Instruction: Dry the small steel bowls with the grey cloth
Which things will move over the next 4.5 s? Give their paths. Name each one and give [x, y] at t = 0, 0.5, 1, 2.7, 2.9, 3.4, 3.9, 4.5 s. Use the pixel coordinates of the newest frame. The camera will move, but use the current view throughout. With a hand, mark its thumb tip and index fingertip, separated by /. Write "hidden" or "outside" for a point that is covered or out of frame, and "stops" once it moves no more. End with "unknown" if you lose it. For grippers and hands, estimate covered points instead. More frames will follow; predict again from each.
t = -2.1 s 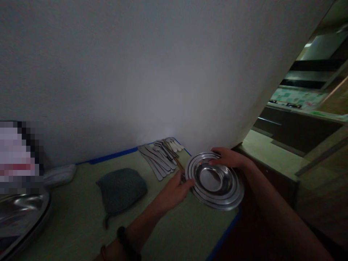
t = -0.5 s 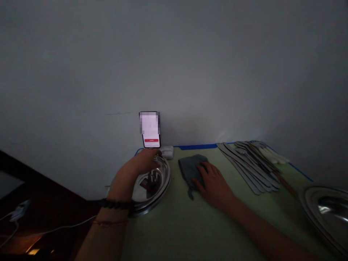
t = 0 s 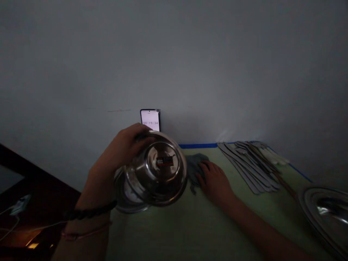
grey cloth: [196, 167] [226, 165] [244, 155] [227, 182] [234, 179] [225, 170] [225, 161] [231, 194]
small steel bowl with sticker: [157, 168] [191, 191] [206, 227] [218, 222] stops
left hand: [156, 139]/[154, 139] [181, 152]/[182, 154] [195, 181]/[194, 185] [203, 141]/[203, 142] [207, 153]/[204, 143] [208, 148]/[200, 143] [208, 142]/[205, 143] [207, 215]/[227, 205]
right hand: [198, 173]/[199, 165] [209, 190]/[203, 173] [261, 152]/[251, 147] [253, 166]/[247, 164] [255, 164]/[252, 162] [256, 161]/[249, 165] [245, 170]/[248, 174] [261, 166]/[248, 162]

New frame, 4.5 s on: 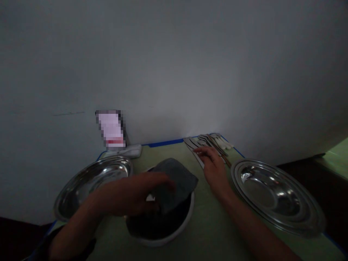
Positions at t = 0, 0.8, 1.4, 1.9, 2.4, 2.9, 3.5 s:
grey cloth: [174, 181] [178, 173] [165, 154] [159, 161] [159, 151] [172, 144] [180, 148]
small steel bowl with sticker: [160, 216] [181, 191] [176, 177] [172, 178] [164, 169] [162, 159] [161, 158]
left hand: [155, 205]/[173, 191] [167, 168]/[166, 168] [160, 168]/[158, 162] [158, 175]/[154, 164] [155, 175]/[151, 160] [157, 168]/[145, 150] [158, 170]/[154, 163]
right hand: [203, 154]/[194, 153] [190, 170]/[186, 163] [165, 161]/[166, 143] [159, 155]/[153, 153] [160, 151]/[157, 144] [172, 145]/[172, 141] [179, 149]/[179, 145]

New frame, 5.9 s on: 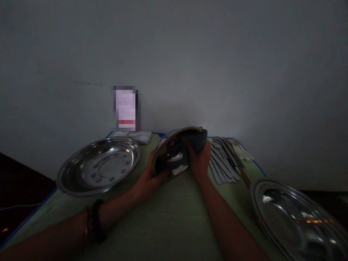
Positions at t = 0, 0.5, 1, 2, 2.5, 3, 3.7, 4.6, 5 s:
grey cloth: [195, 140] [190, 142] [186, 142] [192, 143] [195, 141] [200, 142] [195, 141] [200, 142] [194, 142]
small steel bowl with sticker: [176, 152] [176, 142] [173, 142] [174, 144] [175, 147] [180, 146] [176, 145] [180, 146] [178, 146]
left hand: [170, 169]/[164, 148] [170, 159]/[164, 144] [171, 158]/[168, 149] [166, 158]/[158, 142] [163, 155]/[157, 145] [168, 160]/[159, 142] [166, 158]/[166, 147] [174, 164]/[172, 152] [174, 165]/[171, 154]
right hand: [188, 142]/[197, 139] [186, 142]/[190, 147] [180, 144]/[184, 145] [184, 145]/[192, 142] [187, 144]/[193, 142] [193, 142]/[199, 139] [186, 145]/[192, 143] [195, 142]/[199, 140] [191, 144]/[195, 143]

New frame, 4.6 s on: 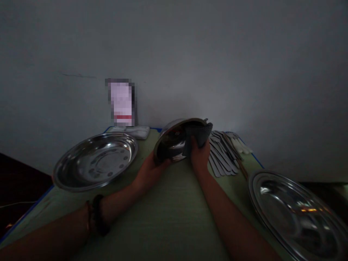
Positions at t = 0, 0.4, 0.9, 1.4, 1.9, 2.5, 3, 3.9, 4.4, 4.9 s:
grey cloth: [198, 136] [193, 136] [206, 98] [182, 113] [185, 111] [200, 111] [204, 100] [199, 111] [230, 88] [195, 111]
small steel bowl with sticker: [178, 141] [175, 140] [177, 131] [175, 165] [171, 148] [175, 121] [173, 122] [172, 103] [171, 104] [174, 76]
left hand: [172, 158]/[170, 147] [172, 159]/[169, 149] [161, 131]/[156, 102] [168, 124]/[168, 135] [169, 111]/[167, 126] [168, 96]/[168, 104] [176, 92]/[186, 87] [164, 86]/[167, 67] [163, 77]/[176, 52] [153, 66]/[153, 39]
right hand: [194, 136]/[198, 134] [189, 138]/[193, 137] [207, 108]/[211, 96] [183, 122]/[182, 107] [182, 117]/[190, 118] [196, 119]/[197, 117] [193, 105]/[204, 104] [192, 112]/[197, 106] [209, 90]/[216, 91] [187, 105]/[192, 99]

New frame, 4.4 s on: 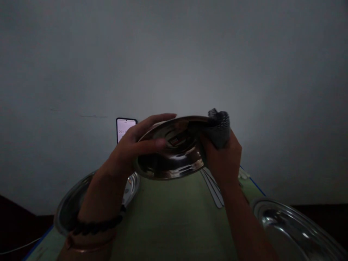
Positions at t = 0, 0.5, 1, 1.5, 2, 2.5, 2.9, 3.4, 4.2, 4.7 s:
grey cloth: [217, 130] [192, 144] [207, 134] [193, 148] [207, 133] [201, 143] [202, 136] [183, 127] [178, 141] [180, 138]
small steel bowl with sticker: [173, 147] [174, 122] [175, 146] [182, 131] [177, 151] [191, 136] [175, 140] [164, 136] [160, 132] [163, 163]
left hand: [168, 140]/[175, 117] [160, 124]/[160, 107] [162, 136]/[171, 133] [171, 130]/[167, 116] [172, 147]/[182, 138] [181, 129]/[180, 119] [151, 118]/[158, 127] [139, 119]/[152, 120] [132, 121]/[142, 116] [168, 145]/[172, 136]
right hand: [201, 132]/[207, 131] [185, 141]/[189, 134] [199, 137]/[206, 137] [186, 144]/[190, 139] [200, 139]/[208, 139] [198, 139]/[198, 137] [198, 139]/[204, 141] [184, 128]/[192, 122] [173, 137]/[178, 137] [178, 142]/[178, 136]

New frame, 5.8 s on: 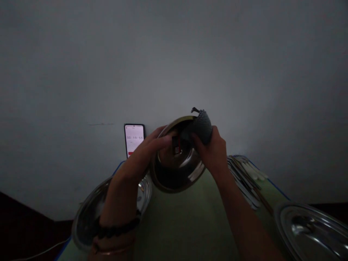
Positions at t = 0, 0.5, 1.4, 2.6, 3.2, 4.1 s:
grey cloth: [200, 128] [194, 130] [197, 128] [193, 141] [185, 142] [164, 146]
small steel bowl with sticker: [177, 154] [176, 130] [176, 135] [174, 141] [176, 139] [183, 140]
left hand: [170, 137]/[177, 127] [155, 122]/[164, 115] [163, 132]/[165, 113] [163, 124]/[167, 128] [166, 125]/[169, 125] [162, 125]/[163, 128]
right hand: [193, 134]/[201, 133] [188, 141]/[198, 130] [194, 137]/[208, 116] [194, 142]/[197, 133] [182, 161]/[176, 148] [165, 151]/[161, 134]

